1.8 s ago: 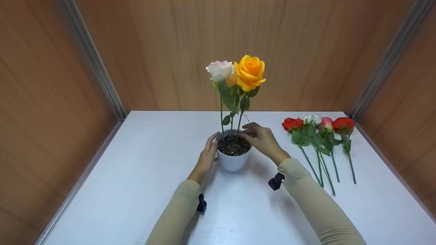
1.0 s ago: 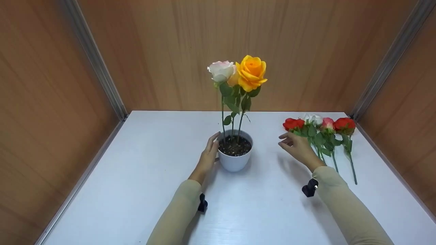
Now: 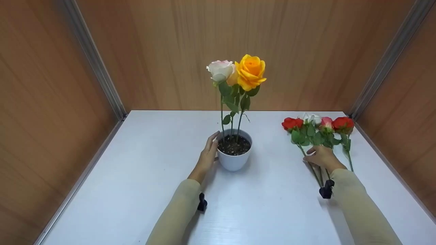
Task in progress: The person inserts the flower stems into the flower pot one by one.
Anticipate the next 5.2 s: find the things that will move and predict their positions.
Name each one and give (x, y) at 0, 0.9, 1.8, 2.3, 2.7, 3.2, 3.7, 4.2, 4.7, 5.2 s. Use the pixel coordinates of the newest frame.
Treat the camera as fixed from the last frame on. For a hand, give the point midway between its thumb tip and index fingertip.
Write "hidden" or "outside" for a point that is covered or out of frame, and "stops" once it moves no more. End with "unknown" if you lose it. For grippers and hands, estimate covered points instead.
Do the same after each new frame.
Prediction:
red-orange rose: (300, 145) (292, 147) (281, 136) (277, 124) (276, 110) (273, 100) (270, 90) (265, 94) (248, 100) (242, 99)
right hand: (302, 157) (294, 164) (278, 155) (270, 144) (266, 131) (258, 121) (251, 116) (243, 119) (235, 123) (229, 123)

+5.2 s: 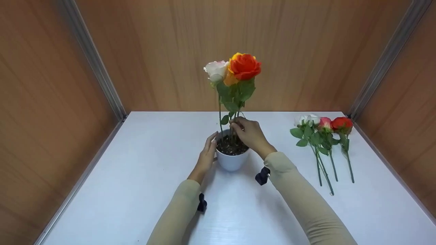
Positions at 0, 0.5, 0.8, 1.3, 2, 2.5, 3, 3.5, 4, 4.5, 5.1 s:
right hand: (227, 124) (228, 127) (230, 129) (229, 131) (229, 132) (229, 133) (228, 133) (234, 133) (251, 137) (278, 144) (313, 152)

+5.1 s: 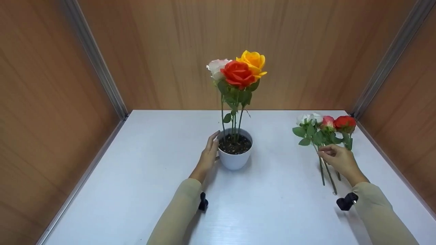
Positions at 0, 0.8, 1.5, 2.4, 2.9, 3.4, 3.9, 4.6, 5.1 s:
white rose with long stem: (316, 146) (316, 148) (308, 145) (284, 132) (280, 113) (278, 98) (279, 89) (260, 93) (259, 95)
right hand: (316, 152) (318, 165) (309, 161) (280, 158) (267, 143) (261, 127) (256, 120) (247, 126) (246, 127)

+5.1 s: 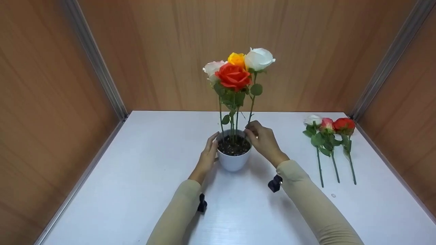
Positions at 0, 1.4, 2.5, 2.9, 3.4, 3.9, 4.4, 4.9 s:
white rose with long stem: (253, 97) (246, 100) (244, 101) (248, 100) (252, 101) stops
right hand: (242, 129) (238, 136) (237, 137) (236, 136) (236, 134) (245, 135) (266, 139) (292, 145)

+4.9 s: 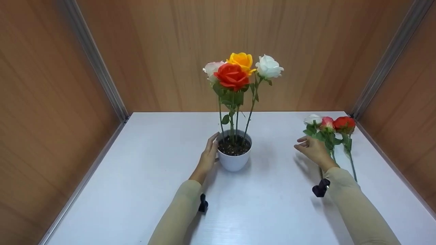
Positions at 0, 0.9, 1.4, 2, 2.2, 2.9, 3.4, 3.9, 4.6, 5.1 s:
large leafy white rose: (317, 135) (317, 143) (312, 143) (295, 140) (291, 136) (287, 112) (290, 102) (287, 110) (239, 104) (222, 103)
right hand: (293, 144) (315, 159) (308, 163) (289, 163) (283, 161) (266, 141) (258, 131) (246, 133) (226, 135) (219, 136)

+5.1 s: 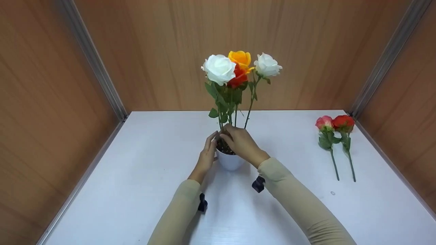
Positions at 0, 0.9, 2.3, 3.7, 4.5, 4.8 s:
right hand: (218, 135) (219, 138) (220, 141) (231, 139) (262, 140) (281, 142)

